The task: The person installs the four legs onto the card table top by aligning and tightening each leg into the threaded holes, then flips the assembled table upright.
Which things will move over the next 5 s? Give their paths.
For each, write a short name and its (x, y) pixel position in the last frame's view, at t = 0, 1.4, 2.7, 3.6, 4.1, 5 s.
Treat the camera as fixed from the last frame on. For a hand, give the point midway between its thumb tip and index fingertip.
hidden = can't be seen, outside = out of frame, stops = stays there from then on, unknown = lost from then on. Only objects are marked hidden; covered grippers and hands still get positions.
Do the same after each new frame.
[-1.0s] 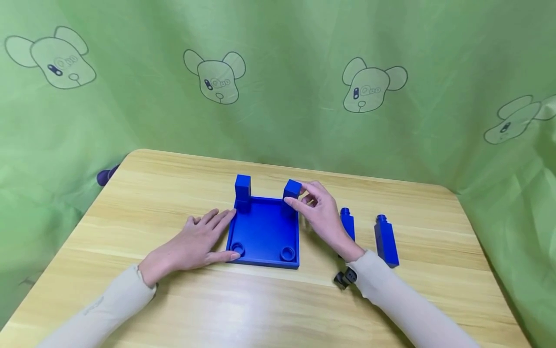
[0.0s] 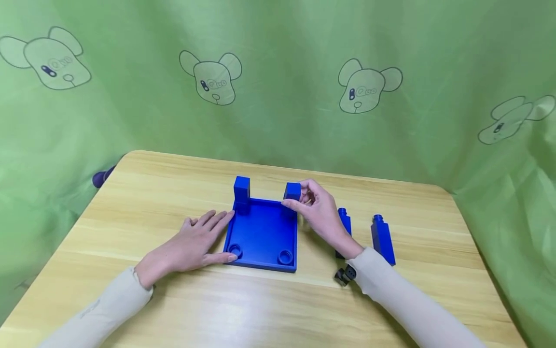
blue square table leg: (383, 240) (383, 240) (383, 240) (383, 240) (383, 240) (402, 236)
right hand: (303, 196) (306, 189) (380, 223) (399, 247) (401, 254) (424, 239)

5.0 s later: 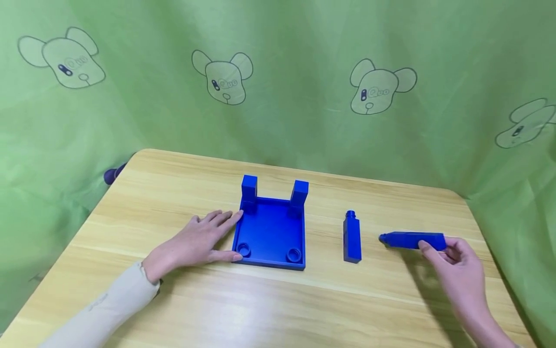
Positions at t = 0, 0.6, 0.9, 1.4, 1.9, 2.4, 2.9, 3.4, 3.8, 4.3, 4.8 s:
blue square table leg: (414, 241) (413, 240) (404, 236) (378, 230) (347, 223) (308, 221) (270, 230) (251, 230) (244, 235) stops
right hand: (436, 245) (433, 229) (423, 225) (396, 221) (363, 217) (325, 214) (287, 220) (269, 219) (258, 226) (255, 233) (253, 231)

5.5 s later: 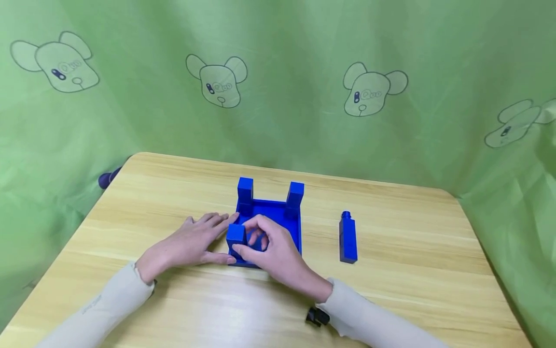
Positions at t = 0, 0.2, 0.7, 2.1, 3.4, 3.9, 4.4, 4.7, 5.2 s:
right hand: (251, 239) (252, 238) (249, 234) (248, 235) (248, 238) (253, 243) (253, 242) (260, 238) (304, 243)

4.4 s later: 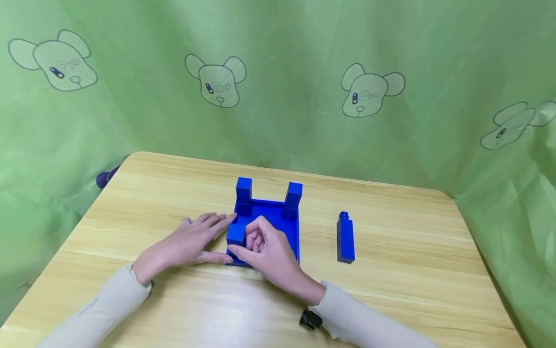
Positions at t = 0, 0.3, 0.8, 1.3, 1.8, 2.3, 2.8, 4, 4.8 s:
blue square table leg: (345, 238) (345, 238) (345, 238) (345, 238) (346, 236) (347, 235) (348, 237) (356, 237) (306, 241)
right hand: (251, 241) (258, 238) (302, 242) (343, 239) (361, 239) (363, 246) (370, 253) (372, 229) (327, 231)

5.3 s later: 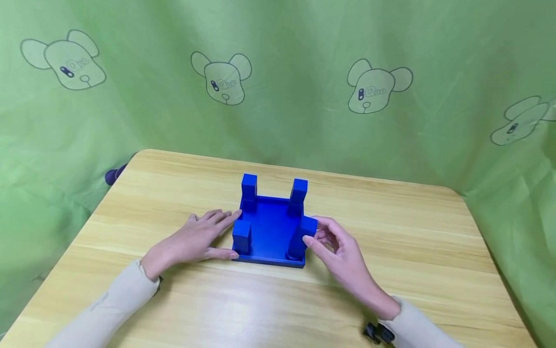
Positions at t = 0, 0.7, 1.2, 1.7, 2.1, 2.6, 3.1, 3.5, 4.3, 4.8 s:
right hand: (320, 229) (314, 236) (311, 238) (313, 240) (312, 239) (312, 239) (313, 240) (309, 238) (312, 241) (313, 243)

